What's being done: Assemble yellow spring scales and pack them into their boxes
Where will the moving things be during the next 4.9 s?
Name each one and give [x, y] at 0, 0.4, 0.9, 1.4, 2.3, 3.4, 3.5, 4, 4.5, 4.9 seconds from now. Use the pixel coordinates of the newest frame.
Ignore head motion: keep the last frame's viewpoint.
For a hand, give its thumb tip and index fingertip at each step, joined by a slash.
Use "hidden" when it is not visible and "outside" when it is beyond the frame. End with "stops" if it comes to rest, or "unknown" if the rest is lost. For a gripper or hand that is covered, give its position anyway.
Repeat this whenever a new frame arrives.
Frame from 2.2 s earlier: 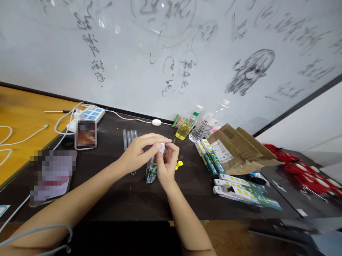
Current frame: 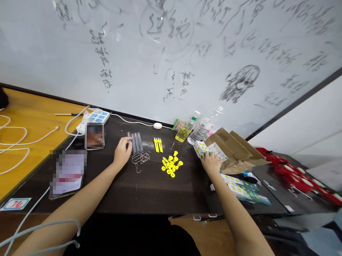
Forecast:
yellow plastic scale rod: [161, 145] [161, 145] [161, 146] [157, 158] [151, 154] [151, 153] [152, 153] [149, 156] [140, 145] [140, 149]
yellow round end cap: hidden hidden hidden hidden [163, 152] [153, 153] [152, 153] hidden hidden hidden
left hand: [130, 143]/[133, 140] [134, 147]/[137, 144] [136, 148]/[140, 148] [150, 159]/[154, 154] [146, 156]/[149, 155] [146, 156]/[149, 156] [146, 157]/[148, 157] [149, 159]/[150, 157] [134, 150]/[138, 148] [143, 152]/[139, 155]
right hand: [203, 156]/[206, 156] [194, 152]/[198, 151] [160, 143]/[162, 142] [152, 157]/[153, 158] [161, 154]/[165, 152] [155, 153]/[157, 151] [154, 154]/[155, 151] [151, 157]/[154, 155] [138, 172]/[141, 170] [147, 172]/[146, 173]

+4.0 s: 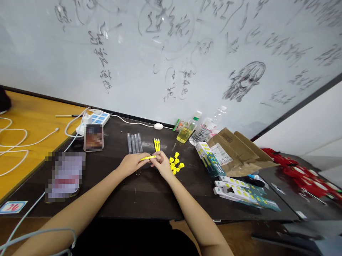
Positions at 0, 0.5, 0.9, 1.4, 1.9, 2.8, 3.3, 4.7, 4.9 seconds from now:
yellow plastic scale rod: [148, 158] [139, 147] [139, 150] [146, 157] [145, 157] [150, 167] [147, 166] [149, 159] [147, 159]
metal wire hook: hidden [137, 169] [143, 171] [145, 169] [147, 176] [150, 172] [149, 172] [153, 160] [153, 160]
left hand: [149, 161]/[150, 158] [134, 151]/[138, 149] [143, 153]/[138, 156] [145, 159]/[141, 164] [145, 158]/[141, 163] [147, 172]/[146, 173] [145, 172]/[144, 173] [149, 160]/[150, 160] [149, 159]/[150, 159]
right hand: [151, 159]/[154, 156] [138, 174]/[141, 171] [147, 174]/[146, 175] [147, 168]/[149, 165] [152, 176]/[150, 175] [153, 175]/[153, 173] [151, 175]/[150, 168] [155, 158]/[159, 159] [154, 159]/[159, 161]

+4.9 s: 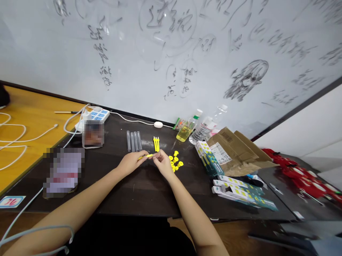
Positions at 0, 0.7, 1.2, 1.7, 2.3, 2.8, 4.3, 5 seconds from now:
left hand: [147, 157]/[149, 157] [146, 158]/[148, 157] [148, 160]/[147, 163] [147, 158]/[148, 160] [147, 158]/[149, 160] [146, 158]/[148, 160] [146, 159]/[145, 163] [146, 158]/[145, 164]
right hand: [153, 157]/[158, 159] [149, 161]/[155, 161] [150, 159]/[152, 161] [150, 160]/[150, 162] [151, 160]/[150, 162] [151, 160]/[150, 162] [149, 161]/[150, 164] [149, 162]/[151, 166]

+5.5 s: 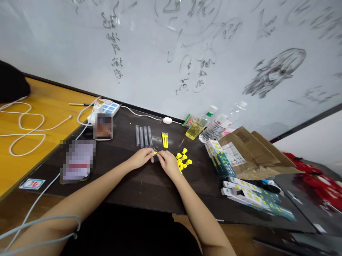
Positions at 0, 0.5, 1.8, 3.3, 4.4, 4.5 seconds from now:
left hand: [154, 153]/[154, 159] [153, 152]/[154, 155] [154, 153]/[152, 159] [151, 157]/[151, 161] [157, 157]/[160, 159] [157, 157]/[161, 155]

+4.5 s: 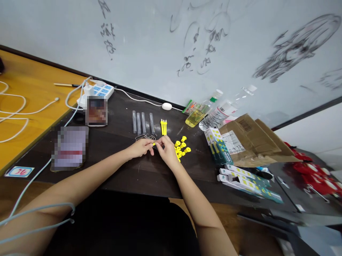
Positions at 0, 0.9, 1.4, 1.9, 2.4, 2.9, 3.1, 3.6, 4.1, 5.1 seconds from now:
yellow plastic scale rod: [153, 144] [149, 145] [156, 130] [151, 136] [150, 132] [146, 143] [146, 143] hidden hidden hidden
yellow round end cap: hidden [144, 149] [157, 134] [149, 146] [144, 149] [139, 152] [139, 153] [136, 154] [133, 156] [133, 159]
yellow ring handle piece: hidden hidden hidden hidden hidden [176, 144] [175, 143] [158, 139] [160, 140] [159, 143]
left hand: [154, 144]/[158, 143] [152, 138]/[153, 132] [154, 132]/[154, 128] [153, 134]/[156, 133] [151, 131]/[151, 137] [153, 134]/[155, 138] [153, 135]/[156, 138] [153, 136]/[152, 140] stops
right hand: [157, 143]/[157, 146] [156, 141]/[155, 143] [159, 139]/[159, 137] [152, 143]/[150, 144] [144, 150]/[146, 152] [173, 143]/[174, 144] [172, 144]/[173, 145] [159, 141]/[162, 142] [159, 141]/[161, 142] [157, 144]/[155, 144]

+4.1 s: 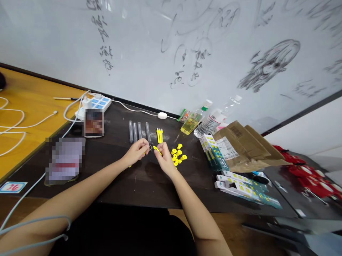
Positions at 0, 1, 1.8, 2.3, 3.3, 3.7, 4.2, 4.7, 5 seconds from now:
yellow round end cap: [130, 166] [130, 169] hidden hidden [131, 168] [130, 171] [128, 170] [138, 170] [136, 170]
yellow ring handle piece: [157, 149] [155, 152] [153, 149] [152, 150] [157, 153] [157, 152] [158, 150] [150, 139] [151, 138]
left hand: [151, 146]/[147, 148] [151, 146]/[148, 148] [149, 147]/[149, 150] [150, 148]/[150, 150] [153, 148]/[150, 150] [154, 149]/[150, 151] [155, 150]/[152, 154] [147, 142]/[145, 142] [149, 144]/[150, 139]
right hand: [155, 150]/[157, 151] [154, 153]/[152, 153] [154, 151]/[154, 150] [153, 152]/[155, 151] [154, 153]/[156, 152] [156, 153]/[157, 156] [158, 152]/[158, 149] [148, 155]/[147, 160] [140, 163]/[140, 165]

